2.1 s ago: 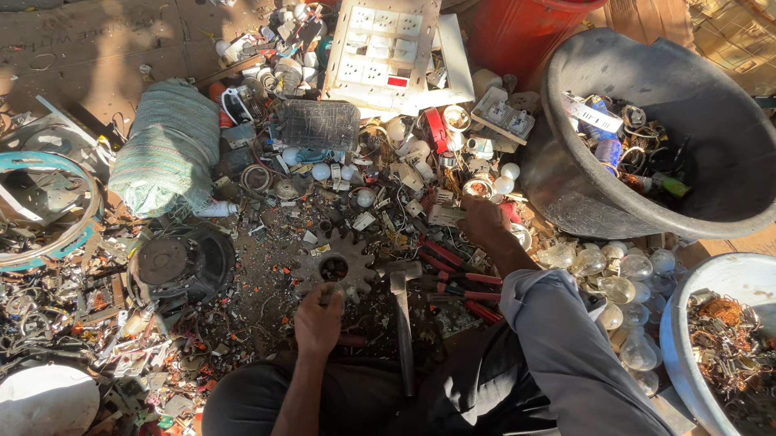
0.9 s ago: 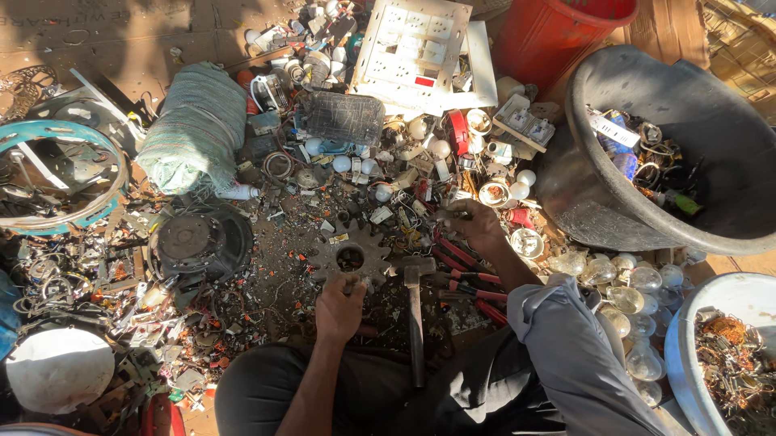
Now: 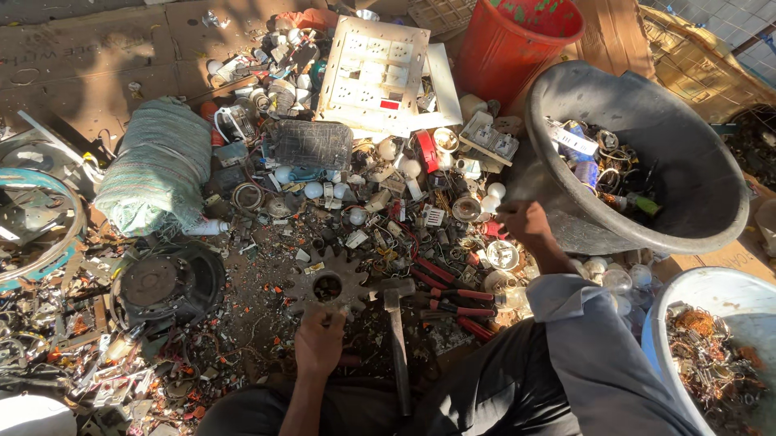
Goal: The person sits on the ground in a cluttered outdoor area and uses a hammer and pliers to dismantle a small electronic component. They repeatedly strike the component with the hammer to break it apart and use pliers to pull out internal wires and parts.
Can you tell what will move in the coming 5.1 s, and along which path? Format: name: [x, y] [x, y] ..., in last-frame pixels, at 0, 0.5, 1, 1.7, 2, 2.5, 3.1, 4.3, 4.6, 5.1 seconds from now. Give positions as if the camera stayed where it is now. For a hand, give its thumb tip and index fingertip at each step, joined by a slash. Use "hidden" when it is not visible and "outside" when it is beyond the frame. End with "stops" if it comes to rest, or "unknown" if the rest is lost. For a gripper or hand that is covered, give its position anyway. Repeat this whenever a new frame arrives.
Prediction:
metal hammer: [395, 327] [395, 327] [395, 327] [390, 327] [397, 309] [350, 322] [378, 314] [389, 331] [386, 332] [383, 333]
small electrical component: [327, 319] [321, 317] [329, 320] [321, 313] [318, 314] [305, 313] [304, 317] [297, 318] [298, 326] [298, 332]
left hand: [342, 311]/[339, 314] [335, 316]/[324, 304] [347, 313]/[346, 307] [318, 326]/[314, 326] [317, 328]/[313, 331] [313, 333]/[307, 326] [316, 336]/[309, 331] [293, 322]/[305, 315] [300, 326]/[300, 314] [304, 331]/[303, 320]
right hand: [499, 212]/[498, 207] [464, 252]/[462, 240] [440, 268]/[431, 251] [382, 325]/[389, 334] [386, 326]/[394, 316] [360, 354]/[364, 333] [374, 347]/[374, 340] [376, 333]/[382, 340] [372, 346]/[381, 348] [368, 346]/[378, 351]

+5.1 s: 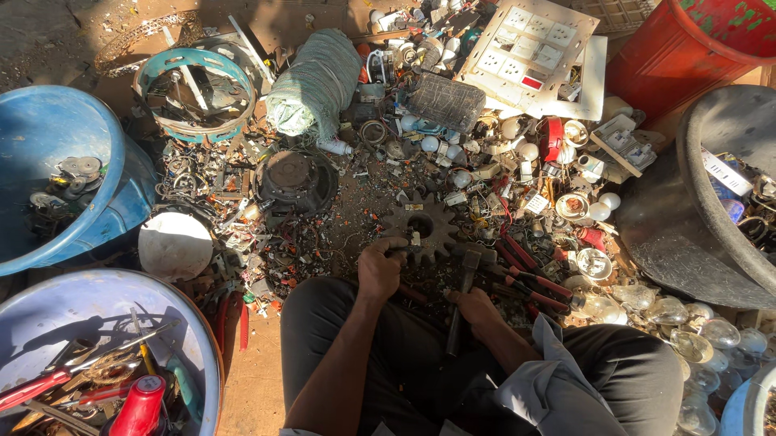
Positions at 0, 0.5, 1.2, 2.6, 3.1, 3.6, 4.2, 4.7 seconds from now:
metal hammer: [464, 285] [468, 286] [470, 290] [476, 261] [501, 274] [472, 237] [461, 260] [472, 254]
small electrical component: [396, 251] hidden hidden [399, 246] [327, 232] [323, 232] [325, 233] [413, 245]
left hand: [402, 252]/[403, 243] [397, 265]/[388, 267] [256, 220]/[255, 216] [408, 255]/[397, 244] [338, 224]/[331, 217] [334, 225]/[324, 219] [337, 226]/[332, 221] [410, 251]/[411, 238]
right hand: [447, 290]/[454, 300] [448, 295]/[457, 304] [450, 300]/[459, 310] [465, 272]/[470, 261] [471, 276]/[458, 271] [462, 261]/[455, 263] [442, 274]/[442, 267] [472, 253]/[462, 273]

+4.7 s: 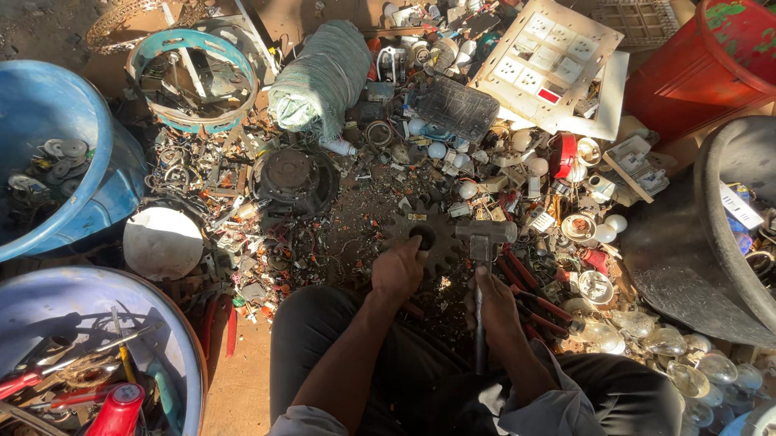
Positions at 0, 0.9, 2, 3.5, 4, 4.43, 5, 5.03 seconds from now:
metal hammer: [483, 269] [489, 291] [481, 293] [485, 305] [494, 302] stops
small electrical component: [420, 252] hidden [411, 247] [429, 255] [432, 276] stops
left hand: [417, 258]/[418, 244] [432, 238]/[429, 240] [412, 255]/[400, 251] [428, 262]/[425, 265] [436, 280]/[442, 278] [413, 262]/[423, 254] [423, 264]/[425, 258] [424, 265]/[427, 259]
right hand: [482, 268]/[470, 288] [471, 285]/[467, 293] [465, 283]/[460, 289] [464, 306]/[470, 304] [552, 287]/[542, 287] [480, 295]/[474, 289] [455, 289]/[457, 277] [453, 290]/[455, 279]

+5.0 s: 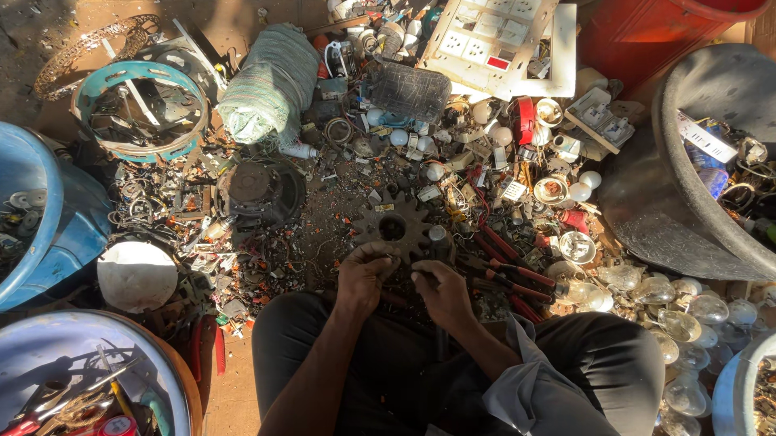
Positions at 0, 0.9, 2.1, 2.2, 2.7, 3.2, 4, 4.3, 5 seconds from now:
metal hammer: [440, 279] [440, 279] [419, 259] [407, 254] [415, 254] [416, 259] [413, 256] [412, 254] [427, 253]
small electrical component: [394, 259] [411, 278] [381, 241] [381, 240] [378, 239] [376, 241] stops
left hand: [385, 256]/[386, 250] [401, 270]/[402, 268] [382, 244]/[379, 244] [383, 245]/[379, 245] [381, 247]/[379, 246] [378, 248]/[379, 252] [377, 248]/[377, 252] [378, 249]/[377, 251] [373, 242]/[374, 243]
right hand: [415, 275]/[417, 263] [417, 282]/[419, 275] [417, 274]/[415, 262] [411, 269]/[417, 266] [413, 272]/[420, 271] [414, 279]/[418, 281] [414, 277]/[419, 278] [414, 273]/[419, 278] [428, 263]/[423, 275]

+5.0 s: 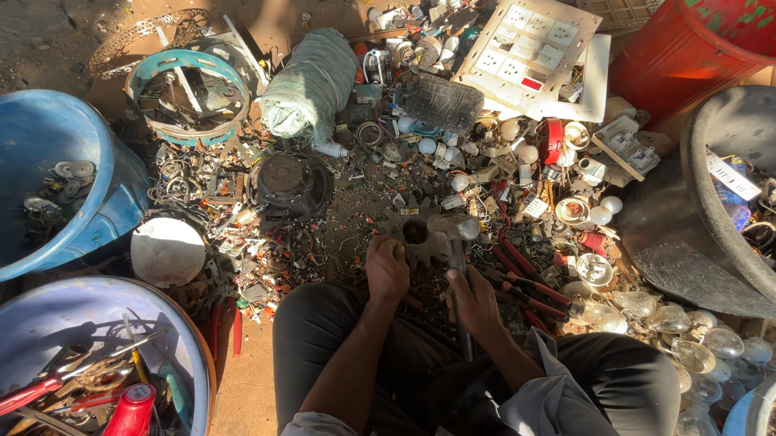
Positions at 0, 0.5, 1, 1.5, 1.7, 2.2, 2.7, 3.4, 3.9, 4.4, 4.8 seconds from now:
metal hammer: [458, 259] [475, 284] [474, 299] [474, 300] [471, 313] [471, 313] [471, 313] [471, 313] [471, 313] [471, 313] [468, 295]
small electrical component: [398, 249] [404, 253] [416, 246] [417, 253] [430, 265] [446, 276] [453, 276] [468, 284] [492, 251] [439, 265] [404, 254]
left hand: [397, 246]/[398, 247] [396, 243]/[406, 243] [419, 253]/[418, 239] [416, 246]/[419, 252] [433, 259]/[432, 271] [444, 263]/[445, 279] [452, 268]/[452, 284] [463, 284]/[459, 300] [363, 263]/[368, 267] [426, 267]/[425, 259] [401, 256]/[400, 253]
right hand: [453, 271]/[446, 282] [473, 273]/[462, 288] [468, 279]/[461, 296] [454, 295]/[463, 297] [453, 281]/[465, 267] [456, 276]/[453, 272] [461, 272]/[459, 275] [480, 267]/[473, 271] [502, 260]/[491, 249] [450, 273]/[456, 260] [455, 290]/[458, 297]

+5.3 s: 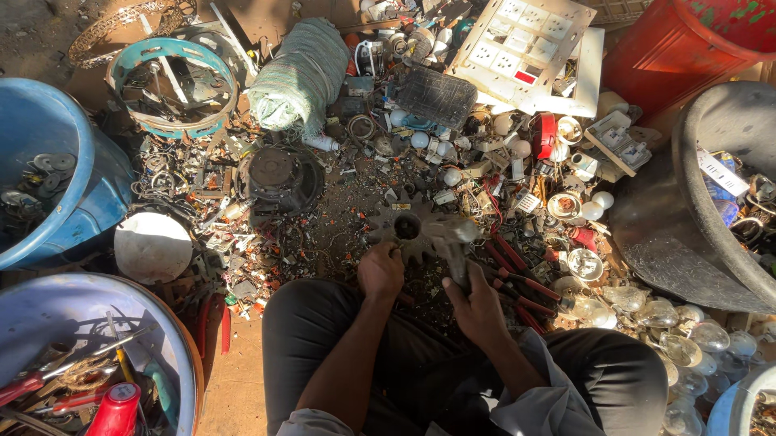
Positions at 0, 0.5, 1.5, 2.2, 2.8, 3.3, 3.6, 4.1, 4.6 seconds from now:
metal hammer: [456, 260] [429, 258] [419, 255] [422, 253] [432, 249] [421, 254] stops
right hand: [447, 284]/[457, 264] [430, 281]/[444, 254] [434, 277]/[443, 255] [432, 282]/[446, 255] [437, 277]/[449, 251] [428, 283]/[436, 258] [423, 285]/[434, 261] [421, 284]/[433, 260] [422, 280]/[433, 254]

